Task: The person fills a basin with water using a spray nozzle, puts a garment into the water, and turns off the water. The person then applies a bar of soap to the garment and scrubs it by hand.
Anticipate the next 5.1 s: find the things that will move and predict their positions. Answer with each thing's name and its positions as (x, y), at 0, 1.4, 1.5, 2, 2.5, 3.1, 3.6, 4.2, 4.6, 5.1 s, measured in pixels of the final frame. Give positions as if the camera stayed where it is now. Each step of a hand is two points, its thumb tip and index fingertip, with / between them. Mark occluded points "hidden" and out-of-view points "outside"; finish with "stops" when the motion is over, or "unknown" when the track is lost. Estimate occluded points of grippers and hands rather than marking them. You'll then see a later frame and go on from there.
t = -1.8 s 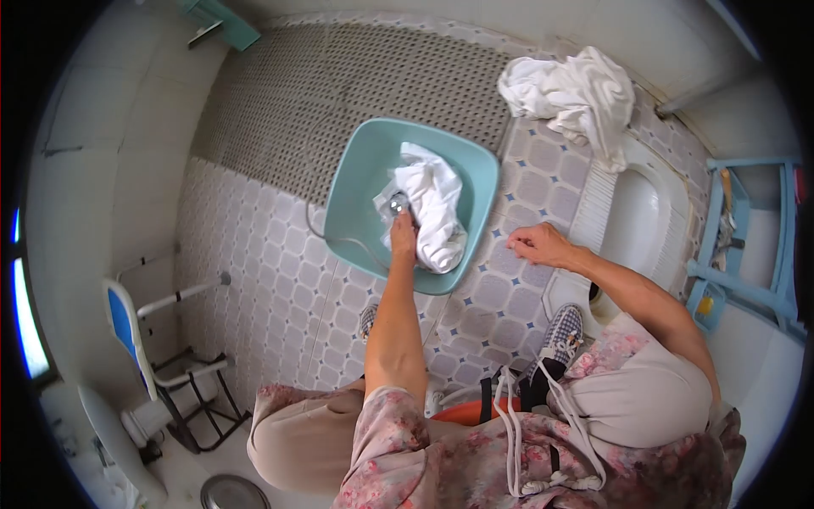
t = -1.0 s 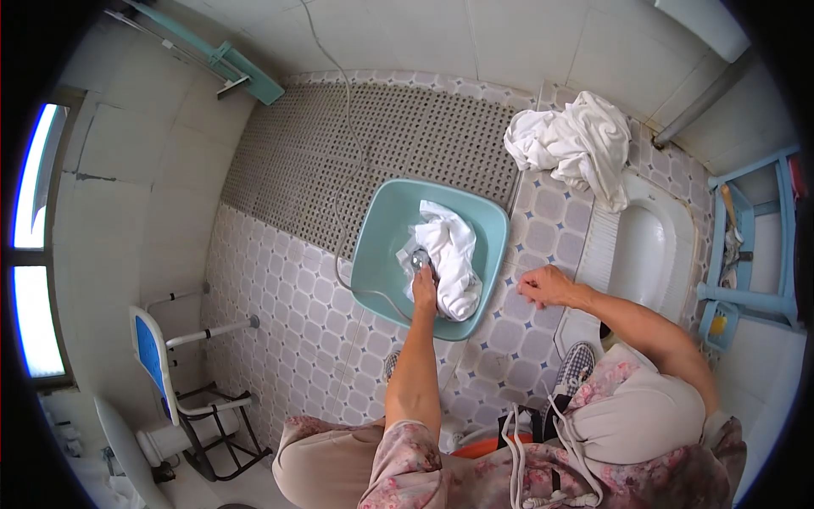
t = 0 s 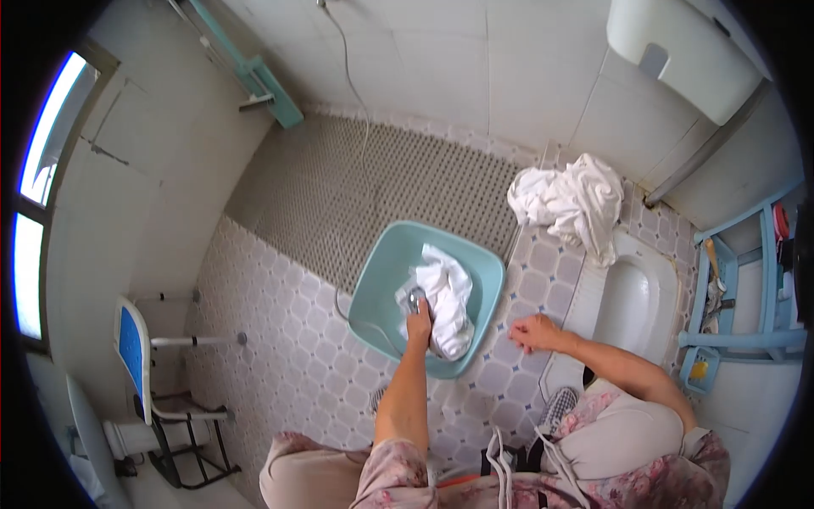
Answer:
chrome spray nozzle: (416, 299) (416, 271) (415, 270) (420, 272) (414, 270) (418, 272) (417, 271) (416, 270) (406, 302) (364, 260)
left hand: (421, 300)/(421, 315) (418, 274)/(426, 293) stops
right hand: (511, 334)/(513, 340) (478, 211)/(473, 208) (446, 153)/(440, 140) (329, 23)/(314, 7) outside (309, 3)/outside unknown

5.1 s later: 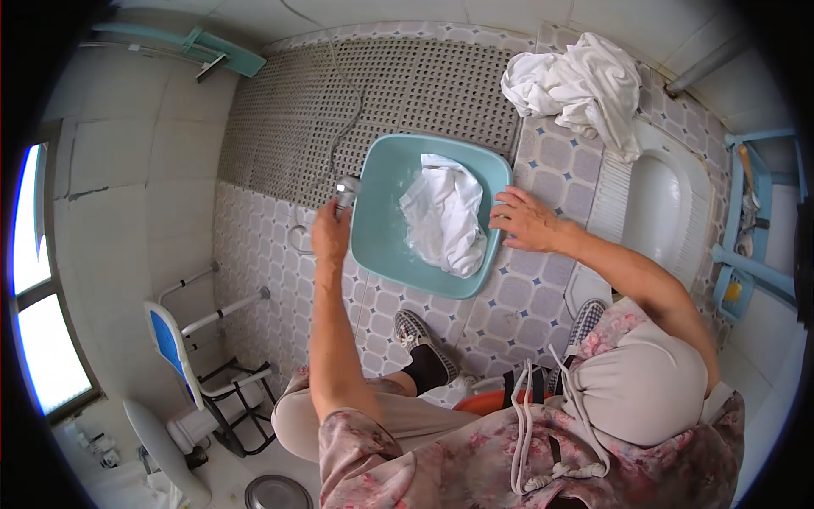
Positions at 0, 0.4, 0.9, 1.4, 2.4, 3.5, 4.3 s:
chrome spray nozzle: (346, 191) hidden hidden hidden hidden (375, 223) (375, 223)
teal plastic basin: (430, 215) (426, 216) (426, 212) (422, 220) (512, 207) (549, 229) (549, 229)
white garment: (445, 216) (445, 216) (445, 216) (445, 216) (445, 216) (551, 237) (573, 235)
left hand: (350, 211)/(339, 204) (348, 215)/(344, 216) (363, 216)/(359, 215) (363, 228)/(364, 225) (423, 225)/(424, 220) (551, 232)/(516, 196) (557, 247)/(538, 209)
right hand: (506, 243)/(494, 227) (503, 247)/(496, 230) (505, 252)/(505, 230) (500, 194)/(501, 166) (608, 157)/(608, 137) (552, 210)/(559, 173) (598, 209)/(596, 197)

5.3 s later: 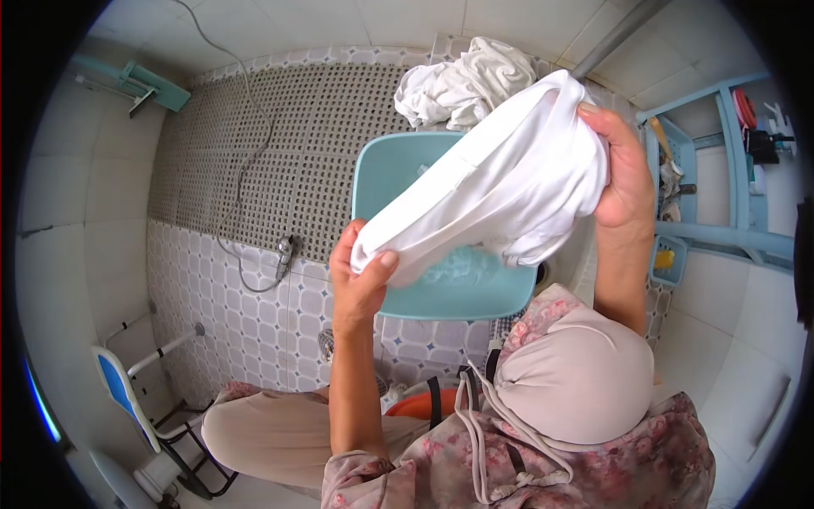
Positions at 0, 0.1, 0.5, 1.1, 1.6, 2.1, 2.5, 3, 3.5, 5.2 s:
white garment: (496, 185) (491, 187) (463, 205) (464, 239) (466, 249) (474, 227) (447, 239) (448, 249) (451, 250) (445, 259)
yellow soap bar: (664, 260) (664, 260) (664, 260) (664, 260) (664, 260) (664, 260) (664, 260) (664, 260) (654, 257) (488, 199)
left hand: (393, 252)/(377, 236) (373, 260)/(360, 232) (370, 197)/(377, 182) (433, 203)/(415, 195) (417, 219)/(409, 216) (420, 257)/(436, 230) (392, 246)/(382, 226) (435, 280)/(425, 247) (445, 282)/(441, 248) (406, 233)/(438, 218)
right hand: (591, 112)/(553, 96) (600, 109)/(563, 97) (530, 123)/(525, 115) (447, 203)/(446, 175) (456, 204)/(461, 187) (437, 262)/(431, 231) (411, 308)/(396, 298) (649, 253)/(649, 246) (658, 244)/(666, 258) (488, 227)/(474, 188)

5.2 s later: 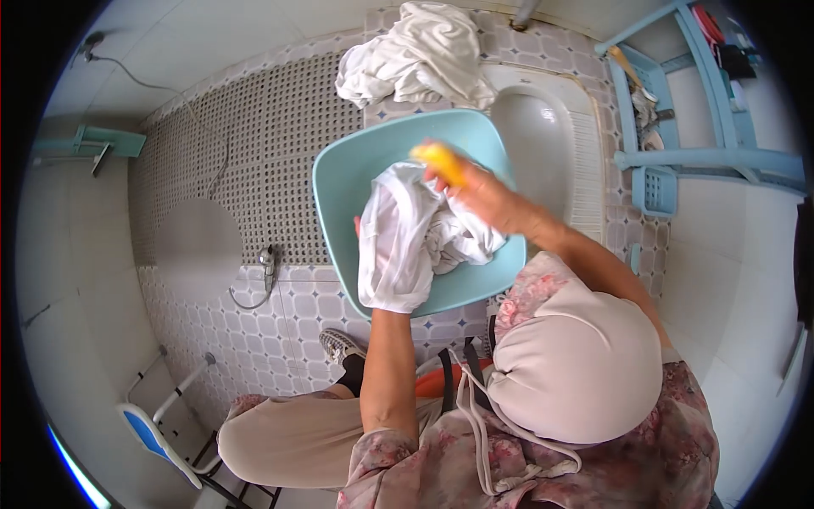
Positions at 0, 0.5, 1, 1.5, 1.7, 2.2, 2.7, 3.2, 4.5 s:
white garment: (417, 234) (425, 235) (431, 214) (437, 211) (428, 237) (438, 218) (438, 232) (428, 209) (434, 232)
yellow soap bar: (439, 163) (369, 195) (364, 296) (346, 263) (376, 167) (363, 218) (378, 182) (377, 234) (462, 198)
left hand: (368, 217)/(398, 194) (371, 197)/(409, 171) (354, 215)/(394, 191) (363, 204)/(405, 184) (370, 203)/(415, 175) (364, 217)/(405, 187) (403, 199)/(418, 181) (348, 207)/(387, 179) (395, 204)/(428, 189)
right hand: (446, 192)/(421, 154) (373, 213)/(369, 175) (380, 310)/(354, 281) (362, 273)/(331, 246) (388, 189)/(371, 155) (377, 234)/(364, 199) (391, 190)/(374, 188) (390, 256)/(365, 218) (425, 168)/(411, 154)

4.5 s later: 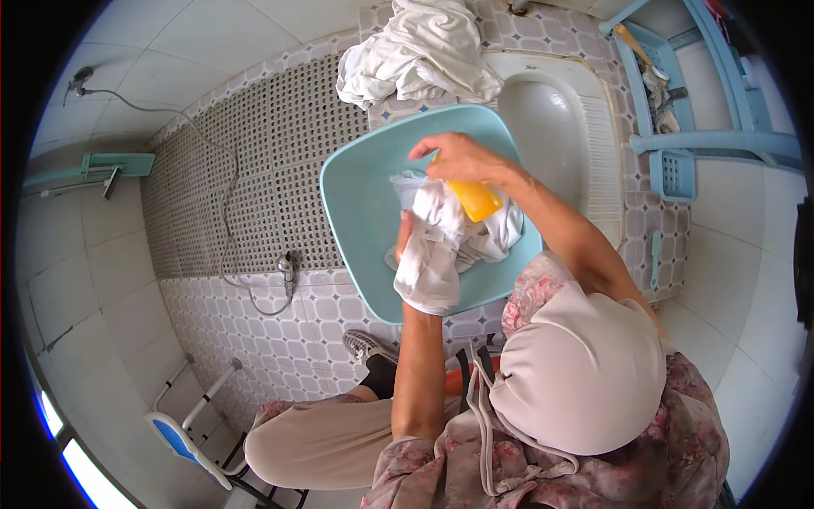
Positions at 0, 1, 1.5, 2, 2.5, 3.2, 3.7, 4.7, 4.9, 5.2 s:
white garment: (445, 237) (443, 217) (441, 236) (433, 235) (434, 231) (469, 225) (457, 230) (452, 227) (447, 222) (443, 221)
yellow soap bar: (473, 197) (438, 250) (445, 243) (450, 238) (432, 170) (552, 221) (672, 180) stops
left hand: (403, 211)/(436, 193) (359, 224)/(398, 195) (370, 223)/(419, 190) (365, 229)/(424, 187) (370, 216)/(418, 189) (427, 201)/(446, 195) (428, 235)/(407, 212) (419, 240)/(409, 231) (417, 229)/(405, 225) (406, 227)/(394, 215)
right hand: (431, 170)/(417, 156) (376, 291)/(350, 289) (396, 207)/(392, 192) (423, 175)/(411, 157) (430, 185)/(427, 155) (523, 156)/(514, 147) (689, 172)/(685, 173) (412, 163)/(425, 160) (403, 143)/(416, 144) (395, 145)/(409, 143)

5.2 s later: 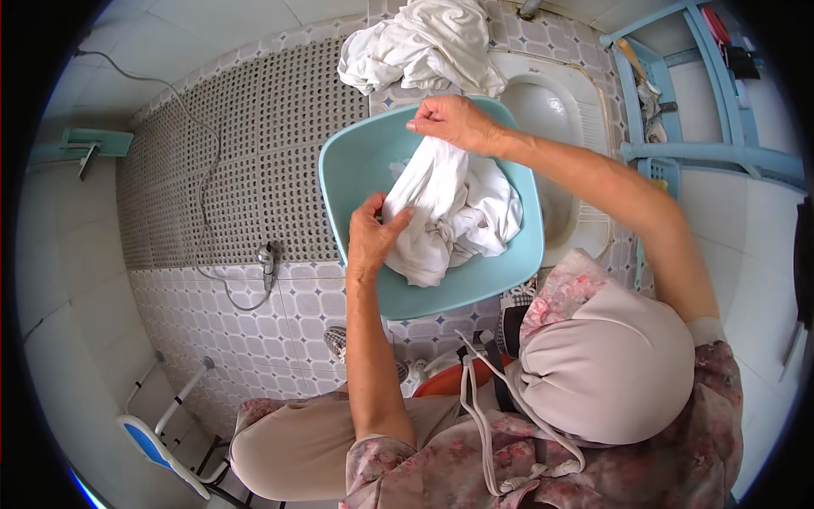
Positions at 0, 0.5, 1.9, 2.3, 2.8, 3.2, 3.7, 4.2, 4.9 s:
white garment: (452, 210) (456, 218) (470, 200) (469, 198) (463, 226) (462, 224) (463, 220) (470, 196) (469, 195)
left hand: (412, 214)/(397, 203) (434, 186)/(416, 179) (397, 202)/(410, 204) (405, 203)/(420, 194) (430, 201)/(444, 193) (443, 199)/(454, 192) (435, 190)/(450, 189) (403, 205)/(411, 197) (417, 204)/(428, 195)
right hand: (409, 128)/(421, 129) (384, 151)/(401, 145) (402, 242)/(409, 232) (400, 249)/(408, 240) (399, 189)/(407, 181) (404, 176)/(414, 166) (417, 130)/(427, 140) (398, 253)/(407, 242) (384, 235)/(393, 233)

